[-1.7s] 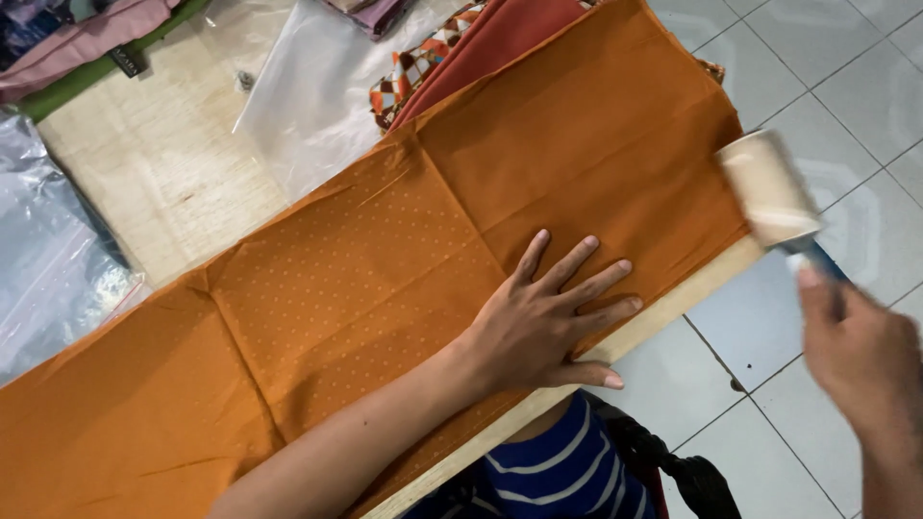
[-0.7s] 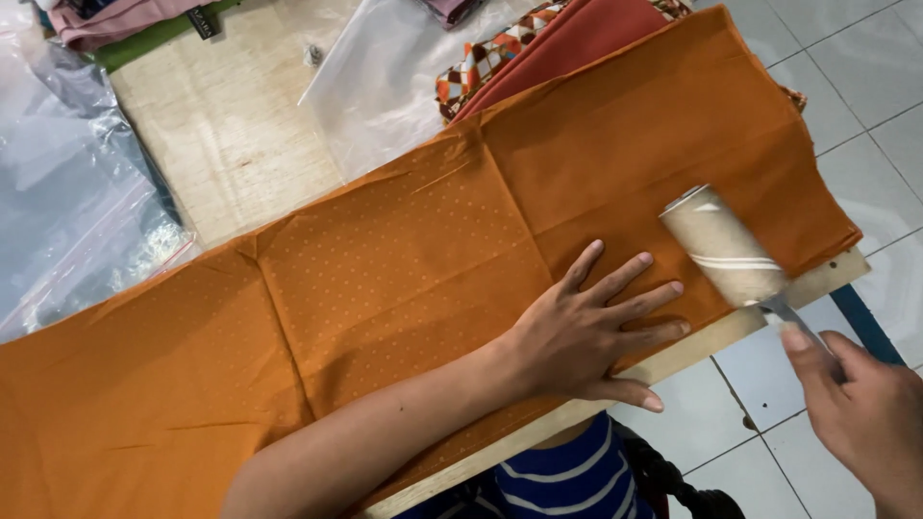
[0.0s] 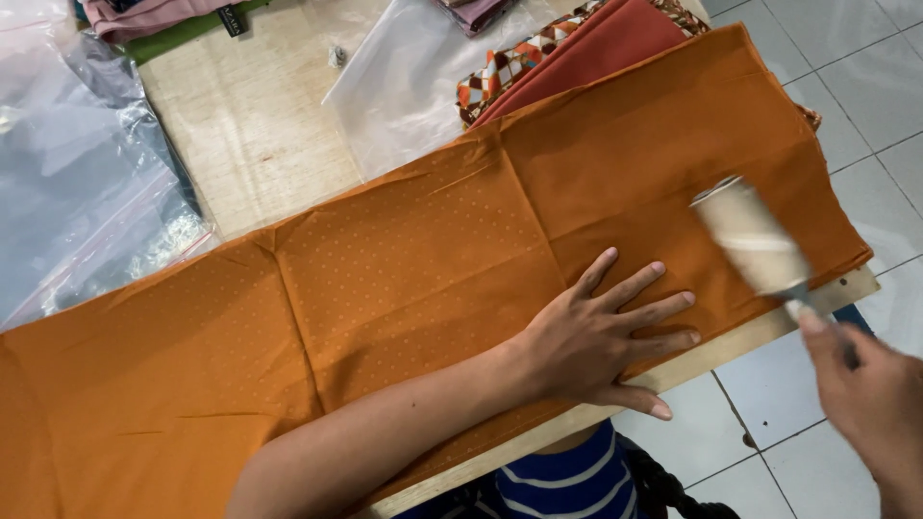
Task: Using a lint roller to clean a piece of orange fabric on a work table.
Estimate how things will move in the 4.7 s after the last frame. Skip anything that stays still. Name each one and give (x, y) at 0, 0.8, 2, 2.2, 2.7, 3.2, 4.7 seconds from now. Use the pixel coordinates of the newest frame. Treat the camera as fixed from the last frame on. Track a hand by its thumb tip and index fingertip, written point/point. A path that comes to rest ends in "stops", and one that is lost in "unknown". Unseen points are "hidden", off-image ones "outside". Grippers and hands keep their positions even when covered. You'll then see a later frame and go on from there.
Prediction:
lint roller: (759, 249) (828, 208) (780, 267) (773, 262) (793, 236) (672, 286) (700, 169)
left hand: (662, 422)/(697, 336) (661, 423)/(696, 339) (520, 397)/(530, 294) stops
right hand: (809, 318)/(825, 376) (851, 286)/(851, 344) (829, 338)/(839, 406) (821, 357)/(821, 400) (835, 314)/(834, 352) (741, 368)/(753, 389) (759, 234)/(796, 283)

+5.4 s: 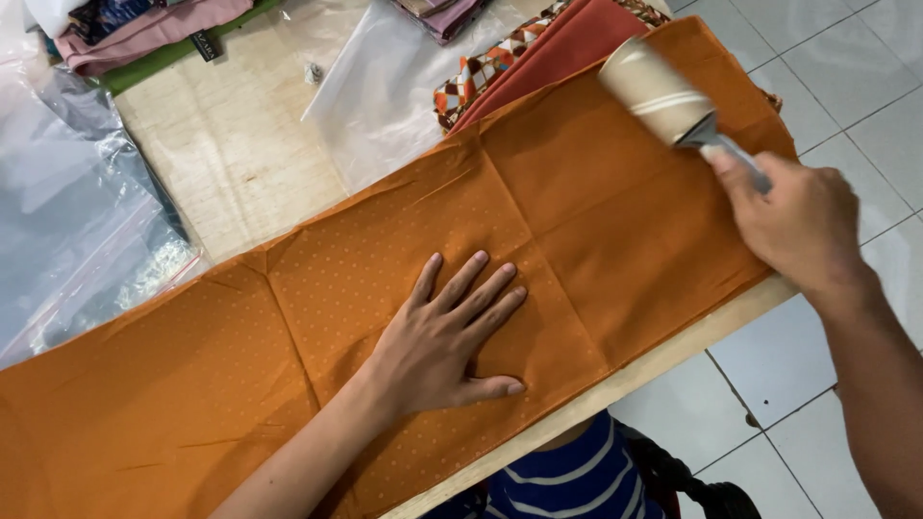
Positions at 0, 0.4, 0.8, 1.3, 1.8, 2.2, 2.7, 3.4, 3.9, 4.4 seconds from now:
lint roller: (668, 104) (696, 90) (527, 223) (510, 111) (484, 97) (458, 165) (522, 227) (529, 210) (481, 131) (462, 125)
left hand: (521, 393)/(525, 288) (511, 390)/(522, 287) (399, 300)/(357, 237) (400, 304)/(353, 230) (400, 304)/(350, 230) (400, 304)/(349, 231) (399, 303)/(349, 230) (502, 461)/(533, 398) (501, 463)/(537, 404) (502, 465)/(540, 406)
right hand: (723, 157)/(774, 207) (730, 158)/(768, 204) (594, 211)/(633, 209) (566, 105)/(611, 132) (542, 103)/(587, 125) (511, 153)/(569, 165) (576, 190)/(610, 195) (582, 172)/(600, 178) (540, 131)/(553, 128) (519, 136)/(543, 134)

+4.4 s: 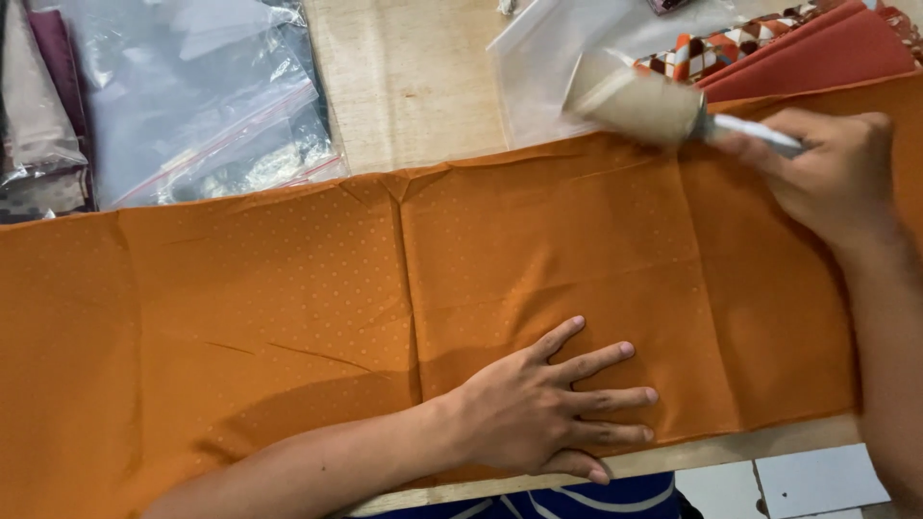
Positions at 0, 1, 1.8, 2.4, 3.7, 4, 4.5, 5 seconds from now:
lint roller: (655, 108) (594, 157) (516, 100) (481, 121) (479, 163) (503, 134) (531, 103) (521, 185)
right hand: (723, 142)/(746, 147) (670, 165)/(714, 174) (587, 121)/(650, 131) (552, 153)/(589, 146) (556, 165)/(574, 161) (584, 140)/(596, 143) (607, 116)/(635, 113) (604, 164)/(615, 173)

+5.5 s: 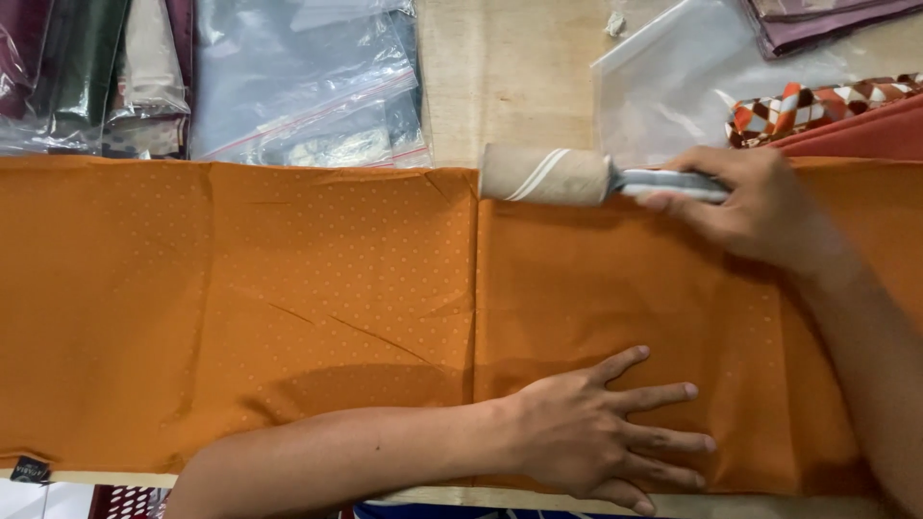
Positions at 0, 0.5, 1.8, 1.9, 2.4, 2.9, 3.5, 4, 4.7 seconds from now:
lint roller: (562, 177) (581, 140) (548, 352) (558, 442) (561, 388) (592, 260) (670, 303) (659, 351) (725, 437)
left hand: (644, 517)/(703, 482) (505, 235)/(495, 245) (461, 225)/(470, 178) (460, 224)/(471, 178) (462, 225)/(471, 178) (478, 240)/(466, 176) (494, 249)/(506, 218) (560, 305)/(589, 263) (559, 306)/(588, 263)
right hand: (651, 204)/(660, 184) (669, 204)/(680, 174) (651, 356)/(679, 372) (650, 404)/(693, 407) (662, 373)/(686, 382) (697, 300)/(728, 314) (798, 347)/(771, 318) (776, 389)/(763, 405) (838, 431)/(854, 456)

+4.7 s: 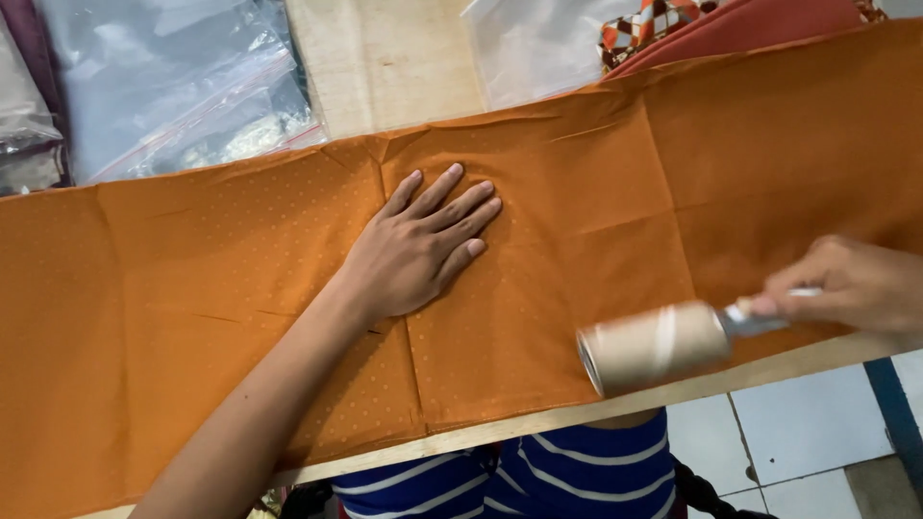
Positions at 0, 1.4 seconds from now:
lint roller: (671, 342) (745, 294)
right hand: (760, 308)/(779, 327) (874, 252)/(865, 271)

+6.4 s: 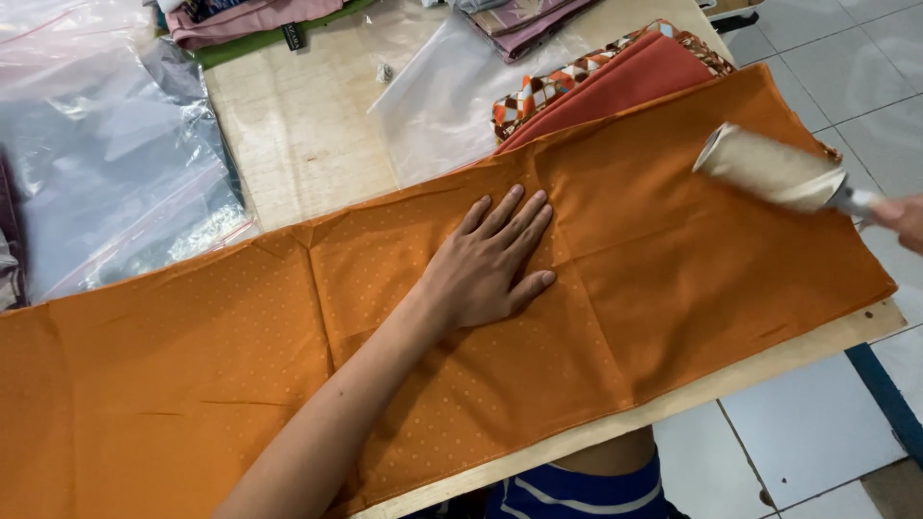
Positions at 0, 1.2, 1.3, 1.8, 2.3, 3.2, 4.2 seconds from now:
lint roller: hidden (352, 231) (327, 259) (344, 228) (352, 247) (362, 229) (392, 260)
left hand: (551, 275)/(550, 206) (226, 289)/(231, 265) (240, 293)/(230, 252) (271, 315)/(228, 242) (277, 322)/(227, 241) (276, 322)/(228, 241) (224, 280)/(233, 232)

